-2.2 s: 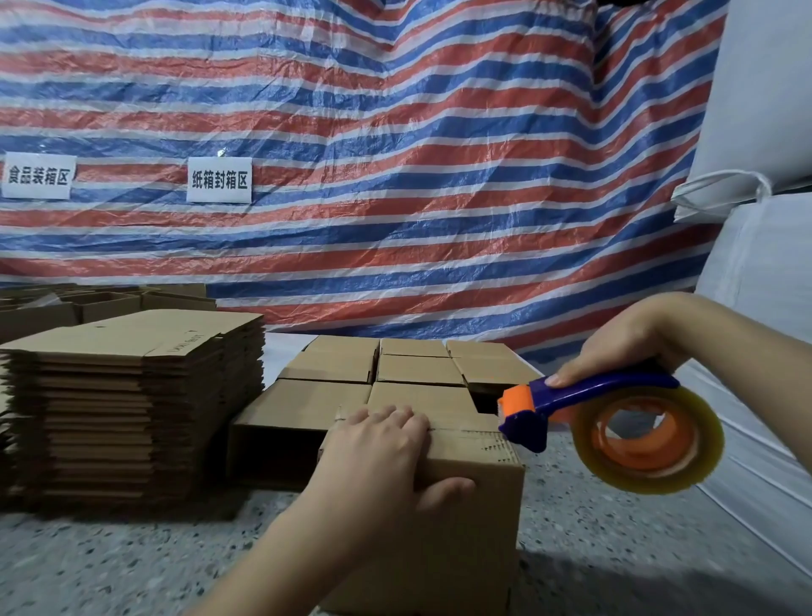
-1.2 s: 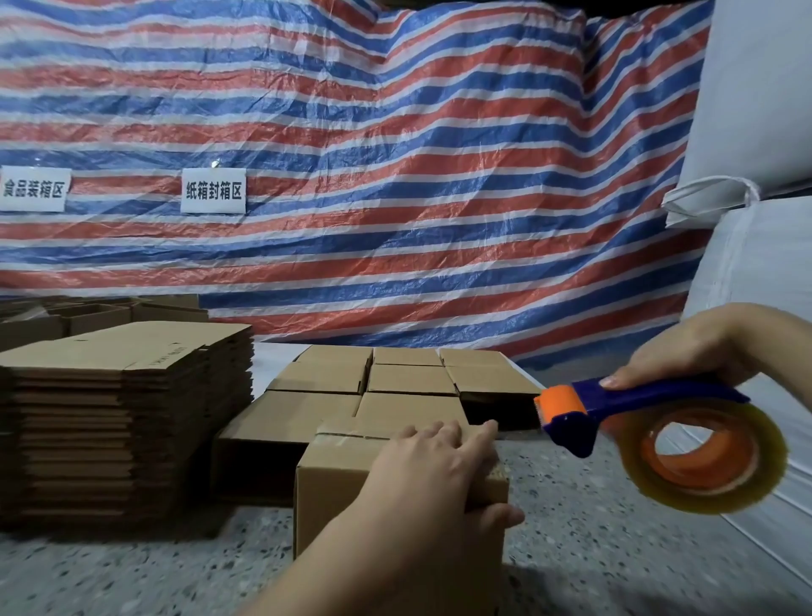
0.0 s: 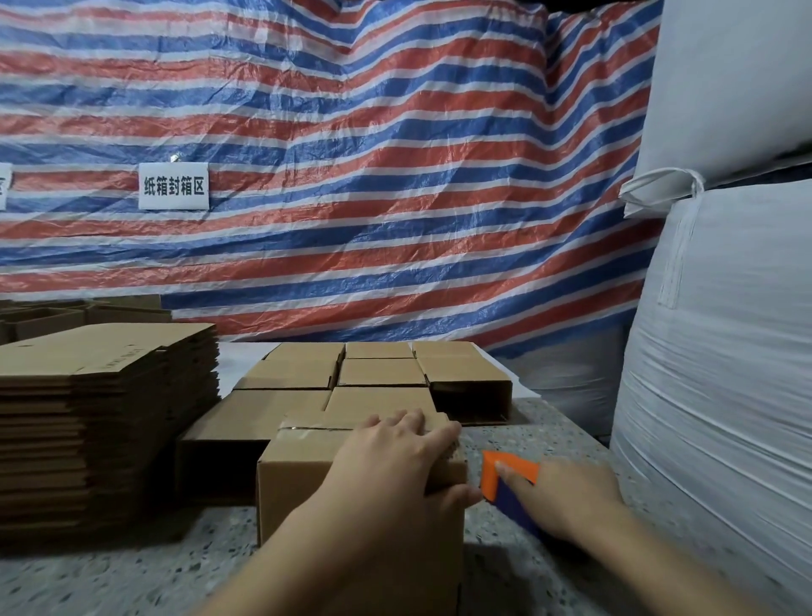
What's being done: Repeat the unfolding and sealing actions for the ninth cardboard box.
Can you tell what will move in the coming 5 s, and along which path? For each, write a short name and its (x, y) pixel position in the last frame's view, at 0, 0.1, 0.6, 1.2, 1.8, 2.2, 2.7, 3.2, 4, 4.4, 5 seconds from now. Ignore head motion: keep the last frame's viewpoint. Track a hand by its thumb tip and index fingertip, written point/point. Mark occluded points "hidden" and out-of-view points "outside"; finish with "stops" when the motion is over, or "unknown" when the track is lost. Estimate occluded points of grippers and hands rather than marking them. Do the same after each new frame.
blue and orange tape dispenser: (539, 502) (556, 486) stops
small brown cardboard box: (362, 521) (362, 519) (362, 517) (365, 522) (365, 521) (369, 523) (366, 521) (413, 460) (517, 355) (511, 412) (497, 427)
left hand: (481, 484)/(463, 410) (480, 484)/(463, 409) (478, 484)/(461, 408) (477, 486)/(452, 401) (473, 483)/(445, 413) (377, 387)/(358, 343) (287, 490)/(288, 456) (359, 394)/(329, 326) (466, 329)/(458, 311) (455, 379)/(446, 389) (460, 398)/(449, 412)
right hand: (493, 454)/(544, 493) (497, 414)/(527, 470) (463, 437)/(456, 458) (460, 446)/(429, 469) (461, 451)/(423, 475) (479, 442)/(459, 439) (437, 487)/(443, 456) (490, 413)/(486, 396) (560, 309)/(558, 336) (541, 383)/(538, 393) (528, 399)/(526, 409)

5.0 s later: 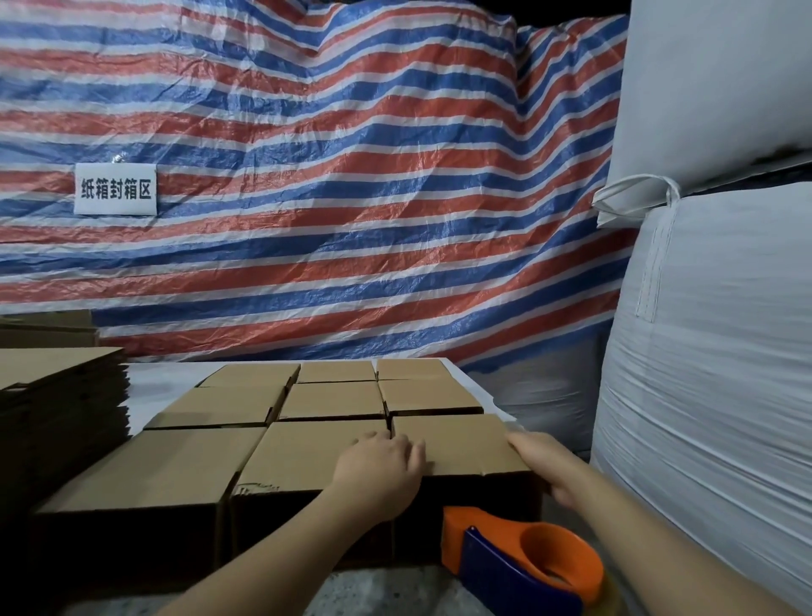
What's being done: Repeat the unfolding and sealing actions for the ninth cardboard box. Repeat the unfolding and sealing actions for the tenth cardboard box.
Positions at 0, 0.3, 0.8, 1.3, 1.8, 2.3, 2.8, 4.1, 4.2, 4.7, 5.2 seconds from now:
small brown cardboard box: (41, 363) (41, 363) (41, 363) (41, 363) (22, 388) (40, 394) (97, 337) (351, 515) (347, 526) (338, 538) (337, 542)
left hand: (418, 437)/(407, 452) (429, 435)/(411, 453) (343, 403)/(334, 425) (171, 357)/(134, 409) (40, 417)/(6, 399) outside/(19, 407) outside (112, 413)/(123, 457) (113, 430)/(123, 475) (136, 455)/(168, 460) (110, 468)/(160, 480)
right hand: (500, 433)/(499, 444) (513, 429)/(514, 439) (466, 404)/(468, 415) (305, 395)/(315, 429) (209, 389)/(229, 388) (187, 402)/(209, 400) (224, 332)/(249, 341) (415, 405)/(404, 460) (411, 426)/(403, 477) (406, 444)/(393, 493) (385, 441)/(388, 471)

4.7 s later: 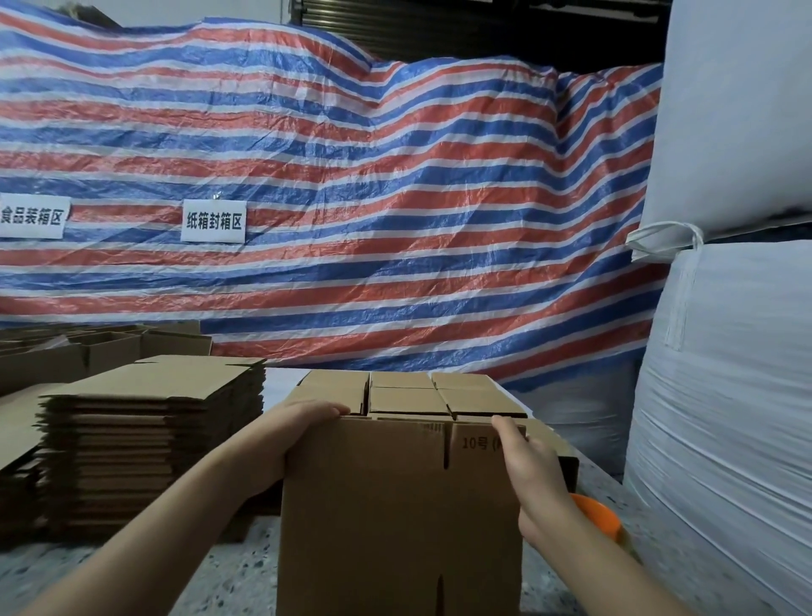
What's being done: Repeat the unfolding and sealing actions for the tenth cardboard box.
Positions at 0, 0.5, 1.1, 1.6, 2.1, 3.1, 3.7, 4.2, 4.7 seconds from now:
small brown cardboard box: (401, 518) (400, 524) (427, 519) (424, 513) (424, 525) (424, 528) (422, 529) (420, 536) (422, 539)
left hand: (341, 413)/(353, 418) (338, 416)/(348, 430) (346, 423)/(351, 404) (344, 411)/(369, 405) (345, 426)/(389, 455) (364, 450)/(377, 446) (328, 420)/(376, 443) (371, 445)/(376, 465) (367, 453)/(362, 438)
right hand: (491, 418)/(481, 448) (478, 416)/(477, 437) (482, 418)/(460, 457) (496, 394)/(453, 420) (509, 439)/(467, 463) (479, 460)/(466, 483) (485, 453)/(470, 480) (484, 444)/(455, 470) (473, 446)/(454, 452)

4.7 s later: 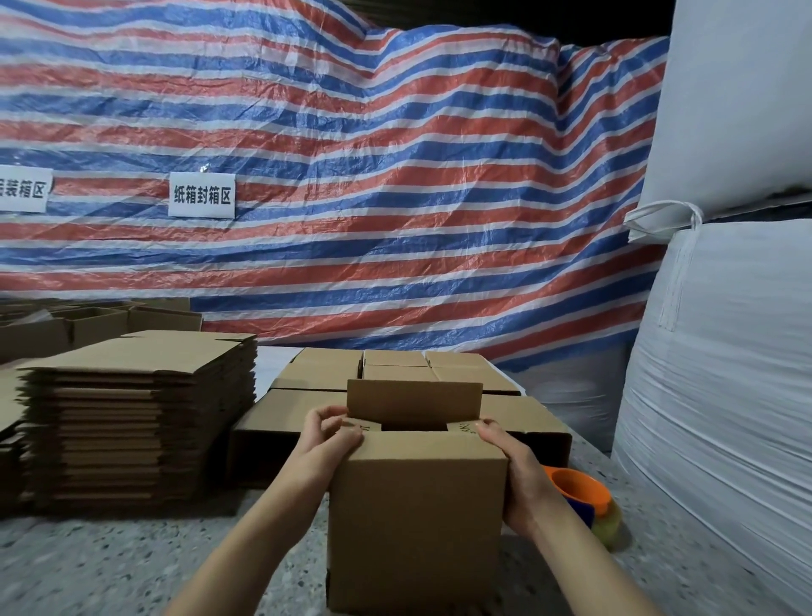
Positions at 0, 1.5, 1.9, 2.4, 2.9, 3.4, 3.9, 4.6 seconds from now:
blue and orange tape dispenser: (577, 499) (577, 499) (577, 499) (539, 489) (528, 391) (413, 379) (401, 380) (405, 386)
left hand: (361, 427)/(356, 412) (459, 439)/(440, 413) (459, 458)/(443, 419) (461, 458)/(440, 428) (460, 460)/(442, 425) (411, 399)/(428, 413) (377, 351)/(393, 379) (344, 379)/(357, 381)
right hand: (468, 420)/(449, 427) (472, 421)/(461, 425) (497, 406)/(488, 421) (518, 495)/(555, 508) (538, 359)/(543, 391) (457, 327)/(464, 365) (443, 332)/(447, 361) (450, 339)/(466, 369)

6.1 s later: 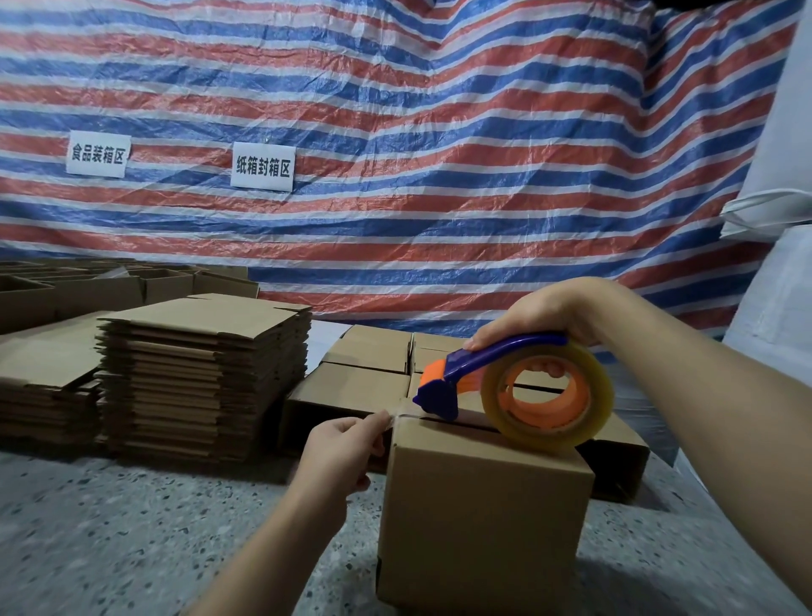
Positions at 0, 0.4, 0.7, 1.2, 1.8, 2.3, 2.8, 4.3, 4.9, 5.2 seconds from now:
blue and orange tape dispenser: (523, 390) (529, 397) (530, 393) (528, 393) (536, 394) (540, 396) (614, 396) (763, 440) (802, 434) outside
left hand: (387, 409)/(380, 442) (395, 412)/(392, 454) (393, 411)/(397, 456) (389, 418)/(406, 462) (427, 427)/(394, 391) (452, 439)/(423, 388) (449, 438)/(426, 397) (543, 482)/(491, 418) (600, 492)/(538, 433) (610, 497)/(565, 431)
right hand: (463, 345)/(491, 363) (464, 345)/(483, 361) (464, 345)/(489, 364) (465, 345)/(486, 361) (465, 344)/(487, 361) (462, 347)/(485, 360) (534, 359)/(569, 380) (622, 399)/(649, 421) (644, 394)/(665, 416) (682, 424)/(713, 439)

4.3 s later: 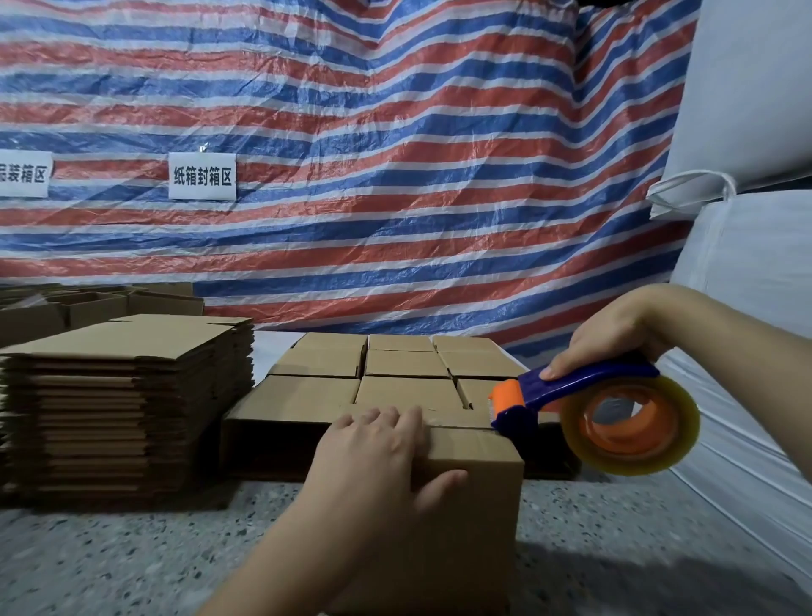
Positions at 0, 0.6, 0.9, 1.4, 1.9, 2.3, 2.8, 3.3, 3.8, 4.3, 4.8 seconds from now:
blue and orange tape dispenser: (601, 413) (631, 404) (673, 416) (649, 476) (584, 489) (607, 504) stops
left hand: (469, 473)/(425, 414) (527, 475)/(473, 423) (531, 478)/(497, 418) (530, 478)/(499, 426) (529, 474)/(511, 421) (529, 474)/(509, 421) (527, 473)/(508, 421) (526, 470)/(506, 424) (526, 468)/(503, 424) (526, 471)/(508, 426) (528, 470)/(496, 412)
right hand: (542, 381)/(575, 399) (560, 375)/(589, 392) (595, 400)/(631, 409) (574, 471)/(595, 445) (533, 483)/(572, 495) (551, 390)/(544, 449) (500, 428)/(483, 460) (504, 432)/(477, 454) (502, 445)/(476, 460) (499, 444)/(476, 463) (505, 440)/(472, 466)

